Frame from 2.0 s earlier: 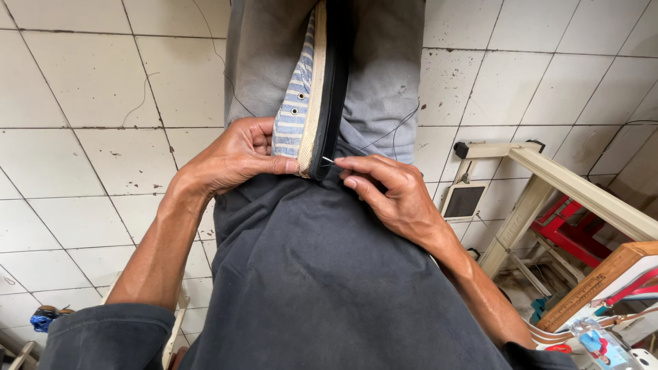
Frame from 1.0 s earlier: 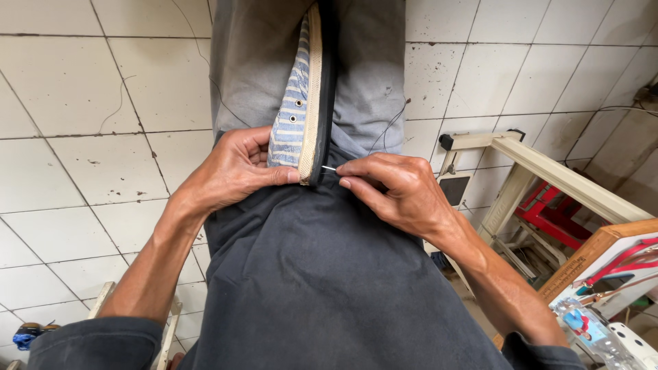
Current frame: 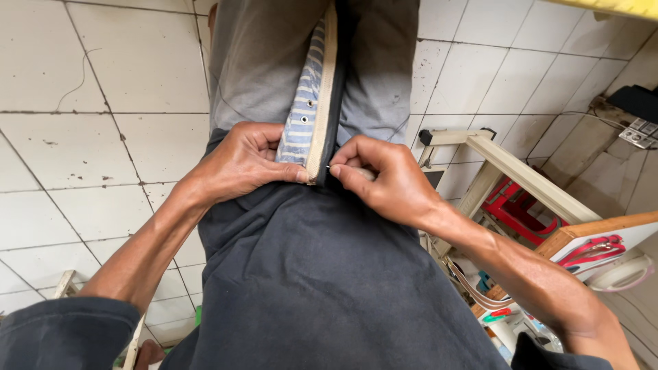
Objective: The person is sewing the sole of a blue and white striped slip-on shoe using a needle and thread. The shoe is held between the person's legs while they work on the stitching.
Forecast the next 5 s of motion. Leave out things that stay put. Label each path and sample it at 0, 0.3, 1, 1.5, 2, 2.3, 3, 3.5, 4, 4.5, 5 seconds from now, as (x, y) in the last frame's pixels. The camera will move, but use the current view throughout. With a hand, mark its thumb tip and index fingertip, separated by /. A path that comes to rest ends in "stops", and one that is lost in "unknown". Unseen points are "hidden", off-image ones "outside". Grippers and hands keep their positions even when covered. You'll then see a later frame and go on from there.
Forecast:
blue and white striped shoe: (317, 98) (312, 94) (353, 96) (354, 95) (361, 99) (357, 103) (344, 113) (356, 110) (352, 103) (354, 101) (346, 102)
stitching awl needle: (339, 169) (343, 169) hidden hidden hidden hidden hidden (377, 185) (380, 182) (382, 179) (384, 176)
dark sewing thread: (396, 129) (396, 129) (396, 129) (301, 139) (237, 111) (239, 111) (234, 110) (236, 111) (231, 108) (230, 107) (368, 164)
left hand: (314, 179)/(321, 145) (307, 173)/(314, 141) (340, 192)/(330, 162) (304, 152)/(300, 162) (357, 162)/(372, 167) (344, 181)/(356, 191) (339, 182)/(328, 195) (352, 187)/(341, 199) (347, 180)/(334, 189) (343, 178)/(329, 187) (331, 177)/(329, 183)
right hand: (340, 173)/(336, 168) (329, 165)/(327, 160) (374, 177)/(373, 166) (378, 170)/(380, 164) (378, 171)/(376, 158) (370, 180)/(370, 166) (363, 190)/(362, 179) (371, 192)/(371, 182) (357, 185)/(361, 173) (356, 186)/(359, 173) (358, 181)/(372, 160)

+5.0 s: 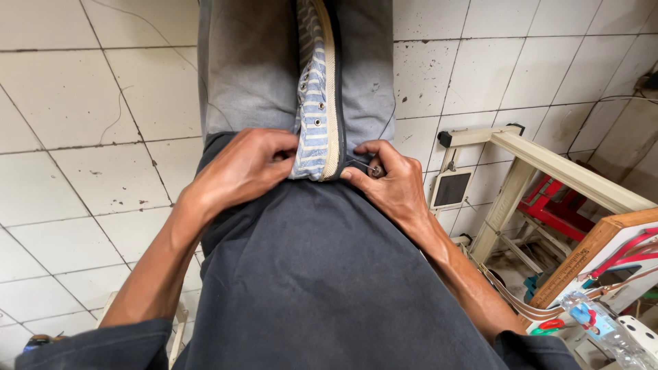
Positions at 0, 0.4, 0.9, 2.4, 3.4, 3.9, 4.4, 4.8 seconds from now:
blue and white striped shoe: (318, 92) (308, 91) (311, 87) (275, 132) stops
stitching awl needle: (370, 165) (352, 164) (351, 163) (304, 210) (435, 155) (472, 140) (298, 184) (303, 201)
dark sewing thread: (358, 157) (344, 153) (374, 126) (287, 204) (344, 190) (354, 90) (278, 203) (273, 204)
left hand: (306, 164)/(304, 171) (214, 97)/(222, 130) (317, 127)/(287, 154) (248, 178)/(227, 187) (248, 175)/(231, 182) (243, 161)/(225, 176) (244, 166)/(235, 167) (230, 156)/(218, 179)
right hand: (344, 172)/(357, 151) (331, 170)/(338, 140) (330, 166)/(330, 135) (311, 215)/(309, 213) (391, 186)/(406, 169) (469, 145)/(473, 138) (291, 202)/(289, 187) (294, 208)/(290, 209)

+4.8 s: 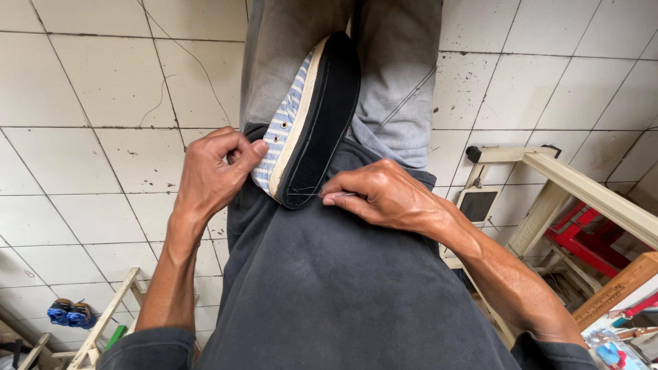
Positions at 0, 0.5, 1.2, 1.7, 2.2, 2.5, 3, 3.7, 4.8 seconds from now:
blue and white striped shoe: (309, 120) (304, 114) (307, 94) (316, 89) (320, 97) (330, 104) (341, 106) (324, 97) (327, 97)
stitching awl needle: (334, 192) (319, 156) (286, 140) (266, 140) (281, 149) (327, 156) (384, 150) (457, 143) (339, 163)
dark sewing thread: (305, 191) (238, 136) (244, 60) (201, 16) (215, 43) (406, 80) (406, 80) (403, 138) (399, 138)
left hand: (266, 143)/(252, 164) (190, 139)/(207, 153) (190, 52)/(206, 81) (217, 33)/(233, 62) (232, 57)/(237, 78) (175, 124)/(150, 111) (330, 188)/(337, 153) (305, 175)/(318, 140) (308, 173)/(319, 141)
right hand: (324, 198)/(320, 199) (303, 156)/(294, 149) (272, 131)/(260, 124) (278, 134)/(261, 131) (279, 144)/(266, 134) (316, 150)/(300, 144) (347, 166)/(335, 158) (454, 151)/(455, 120) (358, 178)/(344, 162)

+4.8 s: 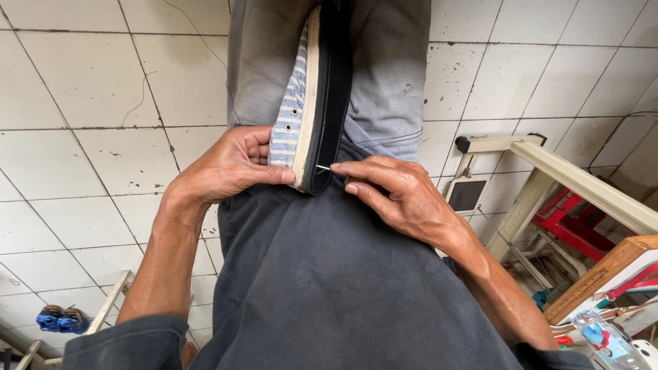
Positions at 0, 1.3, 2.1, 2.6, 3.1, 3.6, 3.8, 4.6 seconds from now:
blue and white striped shoe: (314, 101) (314, 100) (311, 99) (307, 93) (330, 92) (356, 96) (360, 95) (355, 90)
dark sewing thread: (391, 139) (391, 139) (391, 139) (391, 139) (345, 133) (293, 126) (329, 139) (254, 96)
left hand: (297, 179)/(307, 146) (302, 178)/(312, 142) (312, 176)/(314, 146) (304, 171)/(304, 141) (333, 167)/(328, 141) (301, 141)/(294, 141) (334, 145)/(327, 157) (345, 157)/(355, 162)
right hand: (348, 184)/(333, 168) (352, 183)/(336, 169) (345, 175)/(340, 170) (325, 168)/(327, 160) (364, 160)/(361, 145) (388, 160)/(388, 162) (389, 158)/(388, 158) (381, 159)/(378, 148)

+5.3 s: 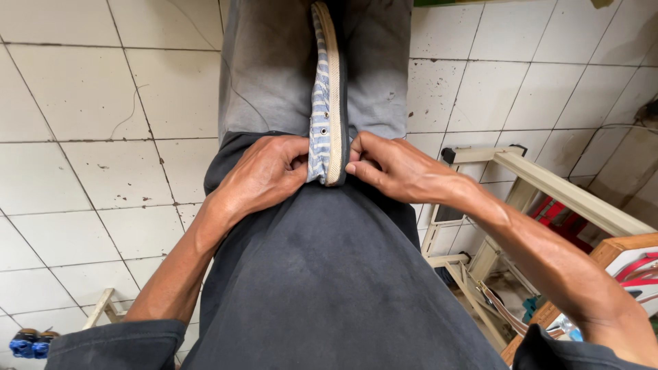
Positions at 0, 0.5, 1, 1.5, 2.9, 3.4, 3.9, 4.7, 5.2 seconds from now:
blue and white striped shoe: (328, 98) (337, 98) (348, 101) (336, 103) (333, 97) (332, 96) (331, 93) (293, 132) (294, 132)
stitching awl needle: hidden hidden hidden hidden (379, 165) (369, 161) (353, 172) (324, 194) (316, 202)
dark sewing thread: (245, 101) (251, 108) (251, 110) (247, 108) (366, 147) (363, 143) (382, 124) (294, 201) (296, 201)
left hand: (321, 164)/(312, 174) (321, 160)/(314, 174) (326, 166)/(319, 176) (320, 166)/(312, 178) (276, 89)/(281, 114) (337, 120)/(309, 147) (330, 115)/(305, 140) (264, 176)/(234, 190) (265, 176)/(238, 188)
right hand: (353, 170)/(353, 165) (355, 169)/(360, 175) (359, 173)/(360, 172) (352, 173)/(357, 175) (355, 160)/(362, 163) (352, 158)/(353, 139) (384, 149)/(372, 143) (328, 205)/(321, 183) (323, 210)/(316, 203)

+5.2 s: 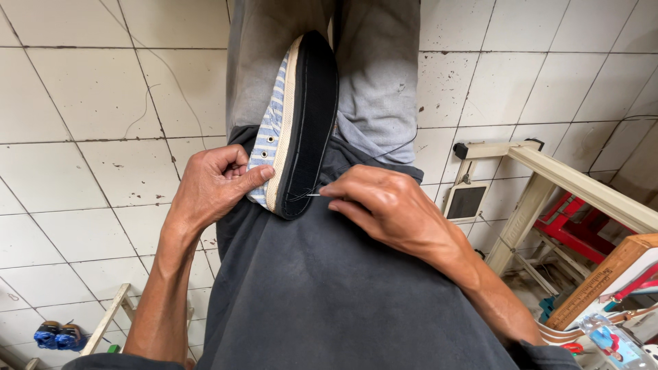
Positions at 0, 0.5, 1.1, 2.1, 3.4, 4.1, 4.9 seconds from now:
stitching awl needle: (321, 195) (312, 196) (311, 197) (324, 184) (535, 117) (337, 166) (325, 185)
dark sewing thread: (300, 195) (300, 194) (299, 195) (303, 182) (469, 114) (382, 127) (290, 187)
left hand: (270, 170)/(243, 183) (269, 168)/(245, 180) (269, 167)/(247, 178) (269, 161)/(248, 174) (268, 158)/(242, 172) (260, 162)/(249, 166) (244, 157)/(228, 181)
right hand: (328, 203)/(321, 196) (321, 204)/(320, 199) (321, 203)/(320, 199) (323, 192)/(320, 186) (548, 85)/(565, 76) (319, 187)/(316, 166) (306, 192)/(300, 192)

